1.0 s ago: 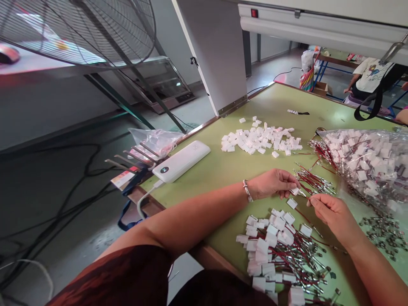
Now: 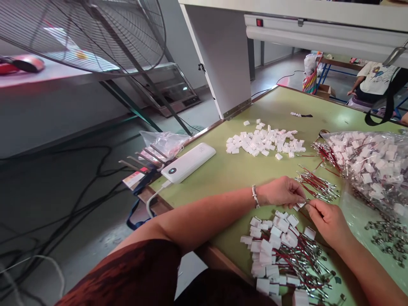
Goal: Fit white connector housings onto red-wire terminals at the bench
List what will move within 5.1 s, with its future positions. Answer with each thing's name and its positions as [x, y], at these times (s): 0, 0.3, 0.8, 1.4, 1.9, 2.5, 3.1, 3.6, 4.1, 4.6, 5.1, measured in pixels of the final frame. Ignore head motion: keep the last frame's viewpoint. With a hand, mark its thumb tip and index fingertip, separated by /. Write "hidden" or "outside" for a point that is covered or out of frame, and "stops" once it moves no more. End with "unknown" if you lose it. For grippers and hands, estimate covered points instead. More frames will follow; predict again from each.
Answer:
heap of white connector housings: [265, 142] [265, 142] [265, 142] [265, 142] [265, 142] [265, 142] [265, 142] [271, 140] [275, 144] stops
red wire with metal terminals: [310, 205] [304, 213] [308, 220] [308, 220] hidden hidden hidden hidden hidden hidden hidden
white connector housing: [279, 156] [279, 155] [279, 163] [300, 189] [301, 196] [303, 193] [303, 197] [296, 209] stops
red wire with metal terminals: hidden hidden [316, 197] [315, 197] [312, 202] [313, 198] [311, 201] [306, 217] [308, 220] hidden hidden
white connector housing: hidden hidden hidden hidden hidden hidden hidden hidden [278, 176] [280, 177] [294, 180]
left hand: [309, 201]/[305, 201] [280, 160]/[285, 161] [280, 165]/[283, 163] [302, 196]/[305, 191] [303, 202]/[307, 198] [305, 199]/[307, 195] [305, 204]/[308, 198] [244, 131]/[246, 137] [270, 141]/[272, 137] [280, 180]/[283, 181] [296, 177]/[298, 177]
right hand: [308, 206]/[309, 217] [307, 209]/[303, 211] [318, 199]/[317, 203] [318, 200]/[313, 201] [313, 202]/[310, 204] [313, 199]/[309, 202] [311, 204]/[309, 211] [305, 210]/[311, 223] [309, 195]/[308, 198] [313, 198]/[309, 199] [308, 201]/[309, 212]

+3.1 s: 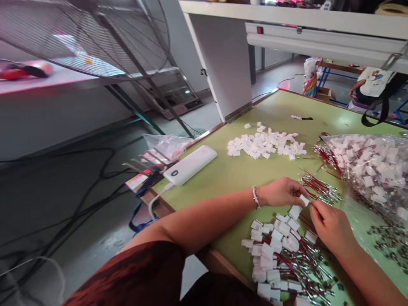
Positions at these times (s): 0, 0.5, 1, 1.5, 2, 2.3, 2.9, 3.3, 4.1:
heap of white connector housings: [265, 144] [273, 143] [276, 148] stops
white connector housing: [305, 201] [298, 212] [298, 212] [298, 212] [298, 212] [298, 212] [298, 212] hidden hidden
red wire with metal terminals: [313, 205] [309, 221] [310, 224] hidden hidden hidden hidden hidden hidden
white connector housing: hidden hidden [279, 179] [282, 180] [296, 183] [300, 188] [305, 200] [297, 211] [298, 210]
red wire with metal terminals: hidden hidden [307, 197] [314, 198] [312, 203] [312, 203] [313, 207] [308, 217] [311, 223]
left hand: [307, 207]/[310, 201] [246, 134]/[248, 140] [272, 145]/[274, 140] [282, 183]/[285, 185] [298, 181]/[300, 180] [301, 185]/[300, 183] [308, 202]/[306, 200] [293, 173]/[296, 167] [294, 175]/[296, 174]
right hand: [313, 208]/[312, 215] [308, 214]/[313, 227] [311, 199]/[311, 202] [315, 202]/[311, 202] [311, 204]/[311, 216] [310, 203]/[313, 218] [308, 206]/[309, 218] [306, 209]/[304, 216] [320, 194]/[316, 195]

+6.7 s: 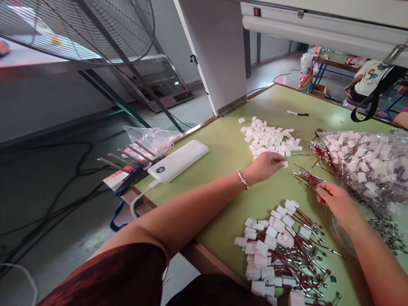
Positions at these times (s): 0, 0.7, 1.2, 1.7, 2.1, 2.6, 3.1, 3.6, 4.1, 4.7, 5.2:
white connector housing: [284, 164] [296, 181] [297, 192] [300, 192] [292, 198] stops
red wire with metal terminals: [317, 186] [311, 192] [307, 201] [308, 198] [305, 208] [305, 208] hidden hidden hidden hidden hidden
white connector housing: hidden hidden hidden hidden [273, 163] [281, 172] [289, 181] [290, 180] [289, 181] [291, 190] [292, 188]
left hand: [283, 164]/[286, 163] [300, 185]/[298, 183] [298, 196]/[301, 195] [299, 190]/[301, 185] [270, 166]/[272, 166] [283, 169]/[281, 172] [292, 177]/[292, 177] [293, 176]/[290, 179] [294, 178]/[289, 180] [298, 189]/[292, 189] [295, 189]/[293, 189]
right hand: [317, 187]/[316, 193] [312, 194]/[310, 202] [308, 202]/[313, 214] [305, 198]/[304, 206] [310, 190]/[307, 189] [305, 192]/[304, 193] [301, 189]/[301, 191] [304, 188]/[303, 193] [303, 189]/[302, 193] [301, 192]/[299, 196] [301, 193]/[299, 196]

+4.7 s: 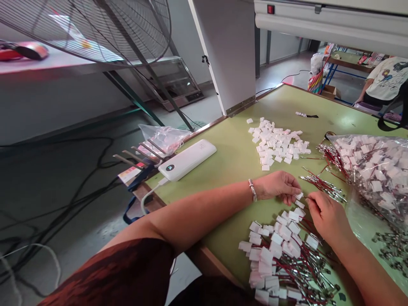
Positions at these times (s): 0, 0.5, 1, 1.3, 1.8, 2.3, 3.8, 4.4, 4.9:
white connector housing: [299, 196] [300, 194] [297, 204] [297, 204] [297, 204] [297, 204] hidden hidden hidden
red wire with metal terminals: [308, 199] [308, 199] [311, 215] [311, 215] [311, 215] [311, 215] hidden hidden hidden
white connector housing: hidden hidden hidden [275, 160] [287, 158] [297, 178] [303, 189] [299, 205] [299, 204]
red wire with metal terminals: hidden hidden hidden [315, 186] [316, 189] [314, 190] [312, 194] [310, 212] [313, 214]
white connector housing: hidden hidden hidden hidden hidden hidden [281, 166] [281, 166] [278, 175]
left hand: [307, 196]/[300, 195] [302, 195]/[301, 195] [278, 158]/[273, 158] [275, 164]/[275, 160] [287, 162]/[290, 160] [301, 180]/[300, 175] [304, 191]/[304, 189] [285, 162]/[280, 164] [276, 176]/[277, 175]
right hand: [310, 199]/[307, 203] [309, 199]/[307, 202] [313, 198]/[310, 201] [320, 188]/[319, 188] [317, 190]/[317, 191] [315, 193]/[315, 203] [311, 196]/[310, 201] [308, 207]/[307, 214] [316, 187]/[312, 187]

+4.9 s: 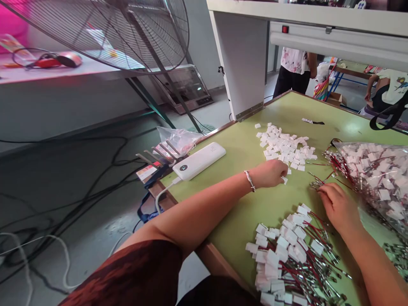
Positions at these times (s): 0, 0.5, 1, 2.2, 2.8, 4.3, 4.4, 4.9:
white connector housing: [284, 179] [297, 184] [304, 191] [310, 195] [303, 209] stops
red wire with metal terminals: [319, 190] [339, 187] [317, 197] [319, 199] [314, 216] [317, 218] [317, 218] hidden
white connector housing: hidden hidden hidden hidden hidden [299, 177] [298, 183] [303, 189]
red wire with metal terminals: hidden hidden hidden hidden hidden [322, 193] [319, 195] [315, 198]
left hand: [282, 180]/[283, 179] [293, 186]/[292, 185] [302, 197]/[298, 190] [309, 199]/[311, 194] [294, 169]/[295, 167] [301, 179]/[307, 179] [303, 180]/[306, 182] [309, 184]/[309, 186]
right hand: [322, 193]/[317, 192] [342, 183]/[340, 184] [318, 198]/[312, 199] [318, 199]/[317, 204] [315, 207]/[310, 211] [321, 195]/[319, 199] [319, 198]/[318, 203] [318, 201]/[316, 209]

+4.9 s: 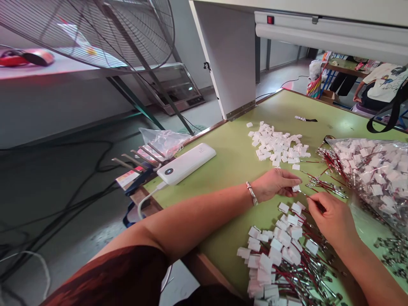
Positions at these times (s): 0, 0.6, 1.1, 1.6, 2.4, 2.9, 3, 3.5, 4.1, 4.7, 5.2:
white connector housing: [296, 188] [298, 195] [298, 202] [299, 198] [302, 202] [302, 202] [302, 202] hidden hidden hidden hidden
red wire with metal terminals: [309, 196] [307, 200] [305, 204] [308, 203] [314, 214] hidden hidden hidden hidden hidden hidden
white connector housing: hidden hidden hidden hidden [285, 173] [298, 186] [298, 188] [300, 200] [297, 207] stops
red wire with metal terminals: hidden hidden hidden hidden [324, 188] [311, 196] [310, 195] [308, 201] [308, 214] [310, 217] hidden
white connector housing: hidden hidden hidden hidden hidden hidden hidden hidden [277, 163] [286, 171] [298, 185]
red wire with metal terminals: hidden hidden hidden hidden hidden hidden hidden hidden hidden [317, 192] [310, 196]
left hand: [302, 183]/[302, 184] [307, 193]/[299, 194] [307, 203]/[297, 200] [299, 188]/[294, 182] [287, 178]/[286, 176] [301, 187]/[300, 185] [303, 189]/[299, 187] [309, 203]/[303, 200] [277, 166]/[279, 166] [286, 175]/[289, 172] [302, 189]/[303, 184]
right hand: [311, 199]/[310, 208] [309, 200]/[308, 209] [308, 205]/[307, 215] [305, 206]/[305, 212] [324, 190]/[324, 191] [312, 197]/[309, 199] [313, 197]/[311, 200] [308, 202]/[307, 209] [307, 207]/[307, 217] [316, 194]/[315, 198] [309, 197]/[312, 209]

